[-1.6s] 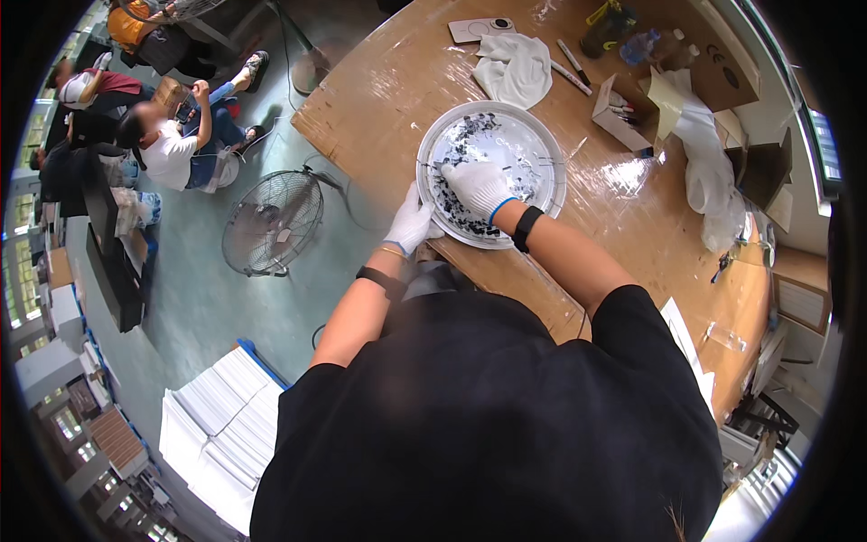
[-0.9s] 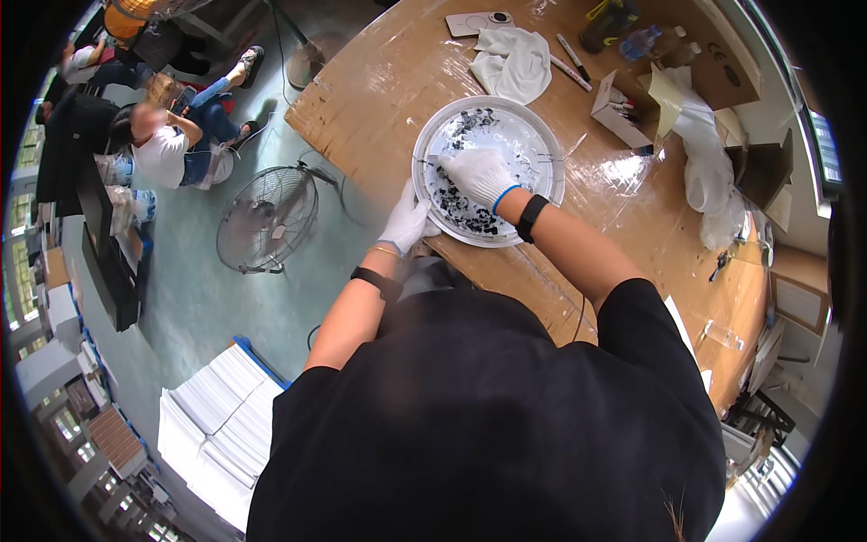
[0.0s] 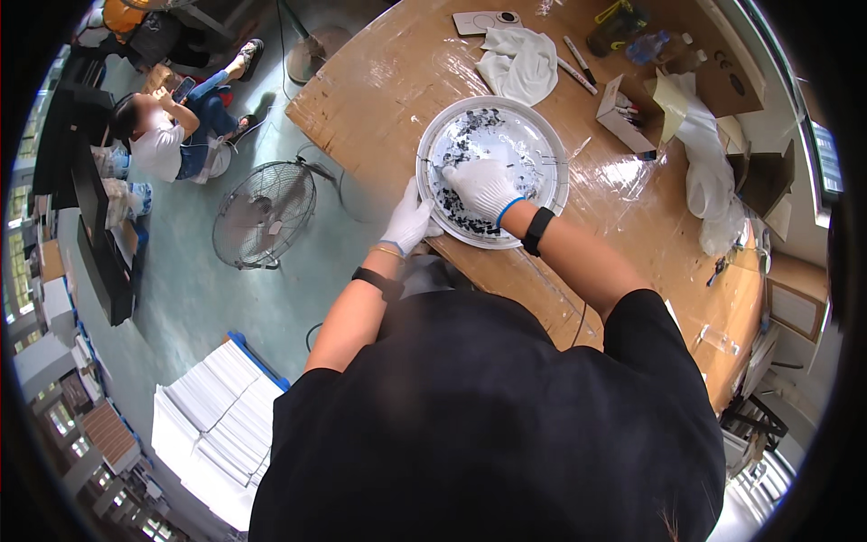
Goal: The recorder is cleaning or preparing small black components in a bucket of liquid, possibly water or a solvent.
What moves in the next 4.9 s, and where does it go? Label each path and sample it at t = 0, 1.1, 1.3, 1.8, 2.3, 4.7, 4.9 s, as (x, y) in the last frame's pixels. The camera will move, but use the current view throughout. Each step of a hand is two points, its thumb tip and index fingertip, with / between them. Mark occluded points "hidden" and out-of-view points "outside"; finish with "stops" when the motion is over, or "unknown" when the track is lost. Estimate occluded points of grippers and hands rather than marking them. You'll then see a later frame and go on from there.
small metal scraper blade: (440, 168) (486, 119) (492, 119) (489, 129) (499, 120) (460, 131) (497, 120)
right hand: (461, 181)/(462, 179) (495, 115)/(498, 120) (498, 116)/(503, 122) (505, 124)/(509, 126) (511, 119)/(513, 122) (483, 124)/(487, 127) (509, 115)/(511, 119)

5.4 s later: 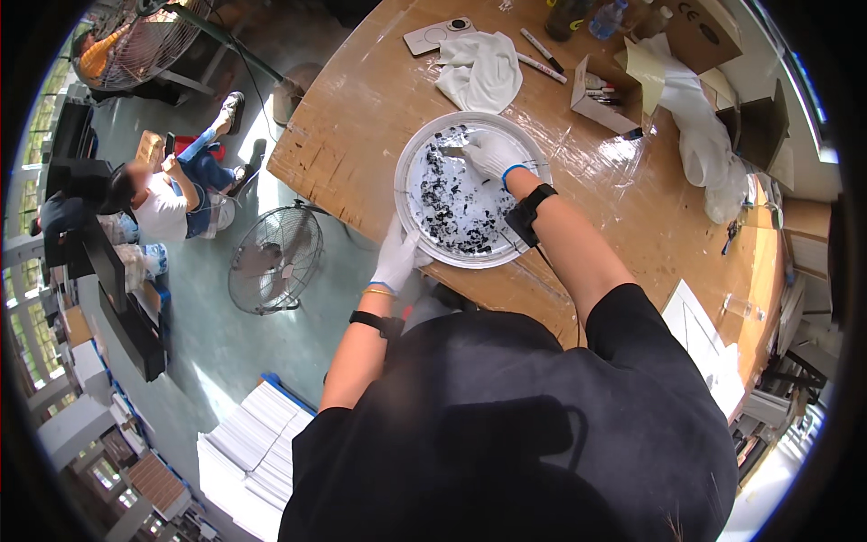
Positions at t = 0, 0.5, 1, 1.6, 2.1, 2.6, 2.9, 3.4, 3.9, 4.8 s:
small metal scraper blade: (454, 152) (450, 140) (455, 162) (455, 171) (451, 181) (475, 197) (471, 206) (487, 207) (504, 223) (498, 216)
right hand: (468, 146)/(471, 150) (465, 134)/(468, 133) (464, 157)/(467, 159) (467, 166)/(474, 167) (468, 178)/(473, 181) (487, 196)/(492, 198) (483, 205)/(491, 208) (499, 211)/(507, 217) (517, 225)/(523, 226) (512, 222)/(516, 218)

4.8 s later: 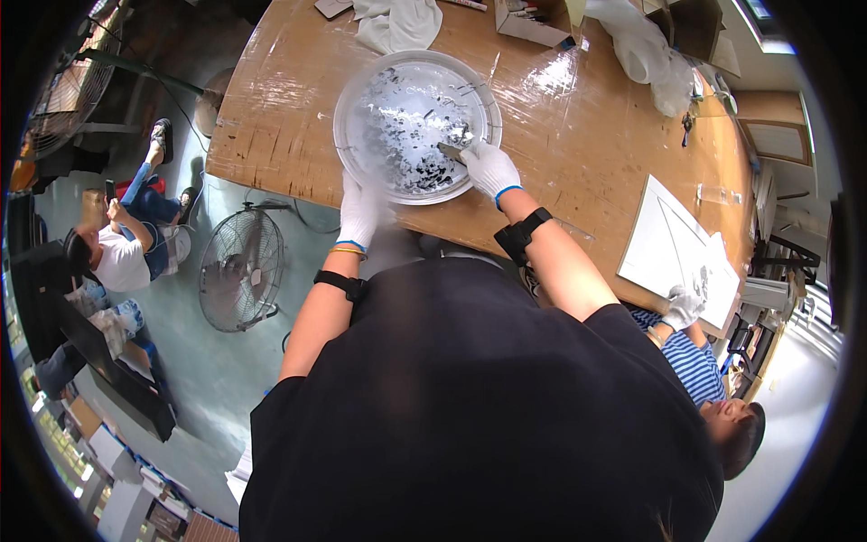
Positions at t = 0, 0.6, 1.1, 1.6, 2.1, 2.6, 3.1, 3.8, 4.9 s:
small metal scraper blade: (451, 152) (457, 154) (443, 179) (444, 167) (464, 178) (459, 170) (474, 172) (473, 175) (410, 188)
left hand: (371, 181)/(360, 164) (368, 182)/(353, 165) (376, 186)/(367, 162) (372, 181)/(361, 165) (372, 183)/(363, 168) (372, 180)/(355, 168) (375, 171)/(368, 178) (361, 182)/(353, 184) (378, 179)/(358, 177)
right hand: (467, 153)/(470, 150) (471, 158)/(472, 163) (459, 178)/(463, 179) (458, 167)/(462, 169) (479, 179)/(485, 181) (471, 169)/(480, 170) (487, 173)/(488, 180) (489, 174)/(492, 182) (414, 191)/(421, 193)

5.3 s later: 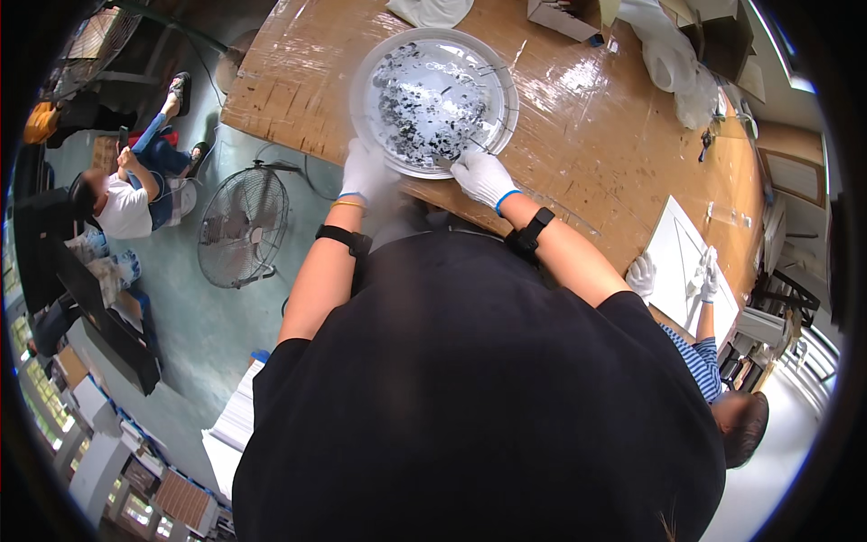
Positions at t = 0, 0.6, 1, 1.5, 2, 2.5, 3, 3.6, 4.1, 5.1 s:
small metal scraper blade: (446, 164) (456, 164) (452, 163) (456, 161) (464, 155) (476, 140) (474, 142) (471, 146) (467, 148) hidden
right hand: (455, 167)/(460, 171) (469, 165)/(474, 166) (469, 162)/(473, 164) (469, 157)/(472, 157) (475, 152)/(475, 151) (481, 145)/(482, 140) (481, 140)/(481, 135) (481, 141)/(482, 136) (476, 141)/(475, 136) (418, 143)/(426, 142)

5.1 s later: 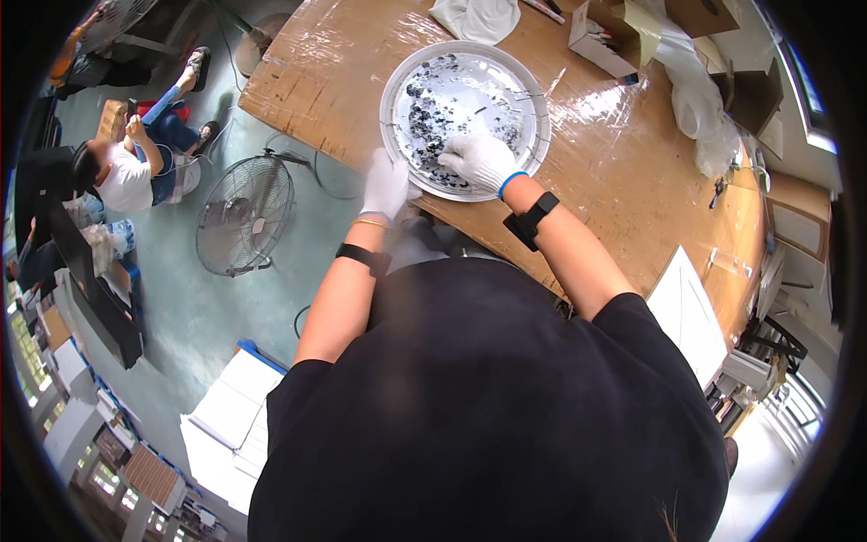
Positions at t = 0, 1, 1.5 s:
right hand: (442, 160)/(448, 160) (446, 155)/(452, 154) (451, 128)/(455, 130)

